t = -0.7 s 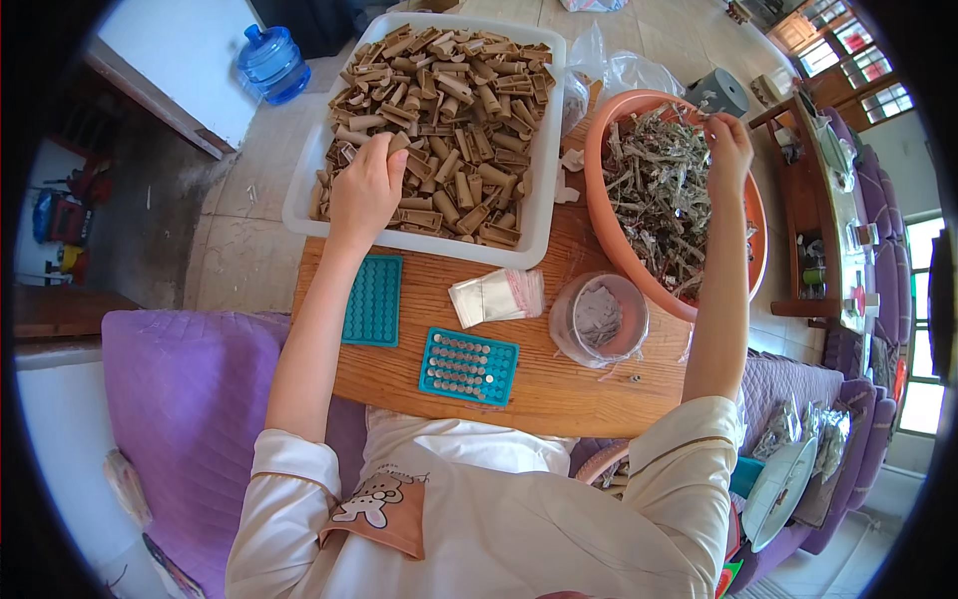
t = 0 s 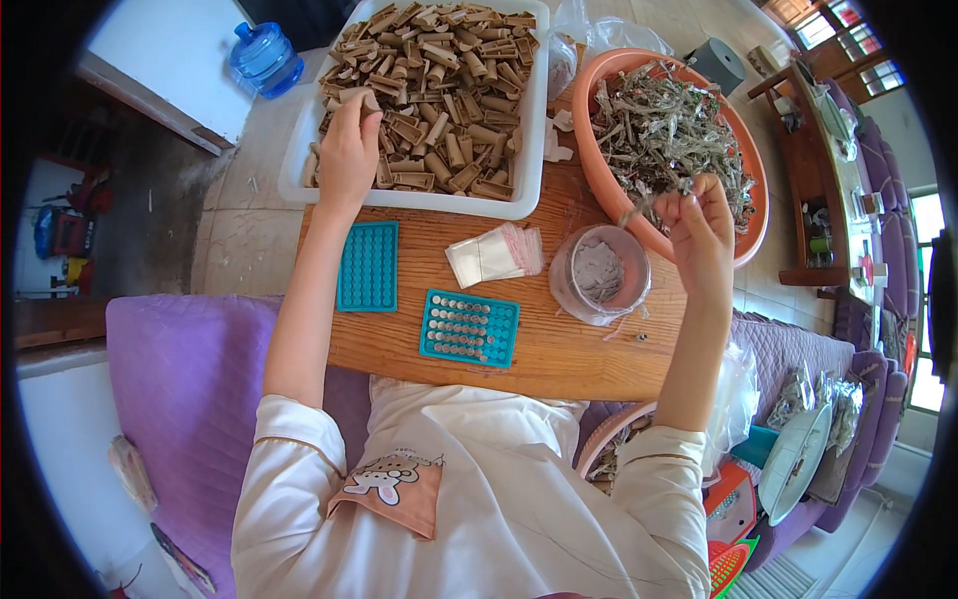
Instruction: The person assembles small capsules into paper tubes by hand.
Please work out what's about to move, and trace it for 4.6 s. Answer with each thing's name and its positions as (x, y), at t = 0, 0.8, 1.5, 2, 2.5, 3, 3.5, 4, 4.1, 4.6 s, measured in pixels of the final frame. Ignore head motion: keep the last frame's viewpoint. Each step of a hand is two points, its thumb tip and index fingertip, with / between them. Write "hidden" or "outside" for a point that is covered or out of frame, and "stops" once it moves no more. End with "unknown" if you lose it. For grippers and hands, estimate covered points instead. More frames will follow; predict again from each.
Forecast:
brown half-tube shell: (359, 100) (462, 328) (465, 328) (459, 324) (468, 317) (471, 319) (491, 325) (511, 344) (513, 342) (501, 328)
small circuit board strip: (665, 198) (515, 325) (514, 336) (506, 339) (515, 320) (522, 322) (510, 335) (519, 344) (521, 344) (503, 328)
left hand: (379, 115)/(369, 97) (506, 332)/(502, 307) (504, 339)/(503, 318) (495, 336)/(500, 321) (501, 322)/(501, 311) (459, 301)/(500, 298) (494, 340)/(499, 302) (511, 357)/(518, 317) (514, 359)/(522, 317) (503, 338)/(516, 296)
right hand: (683, 193)/(690, 193) (522, 328)/(530, 321) (520, 341)/(524, 319) (510, 353)/(514, 330) (523, 326)/(532, 318) (526, 332)/(542, 326) (513, 342)/(531, 345) (518, 357)/(534, 360) (519, 358)/(533, 360) (515, 361)/(525, 340)

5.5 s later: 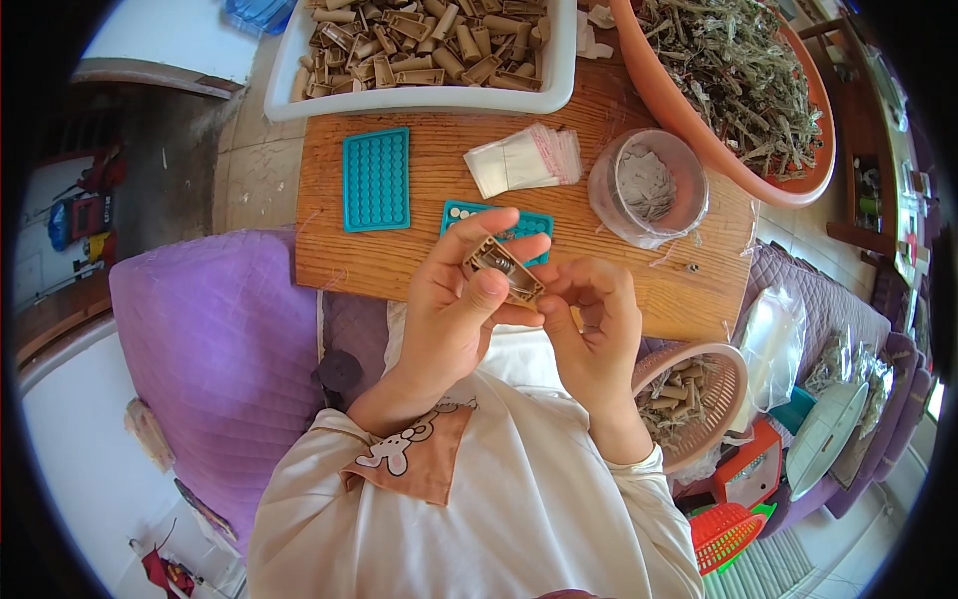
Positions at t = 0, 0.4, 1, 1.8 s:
brown half-tube shell: (503, 273) (507, 261) (457, 235) (465, 259)
small circuit board strip: (504, 271) (509, 262) (459, 235) (466, 259)
left hand: (490, 275)/(513, 217) (497, 271)/(508, 209) (458, 232)/(466, 194) (463, 259)/(474, 216)
right hand: (542, 298)/(560, 269) (546, 286)/(560, 235) (537, 222)/(540, 198) (521, 233)/(520, 215)

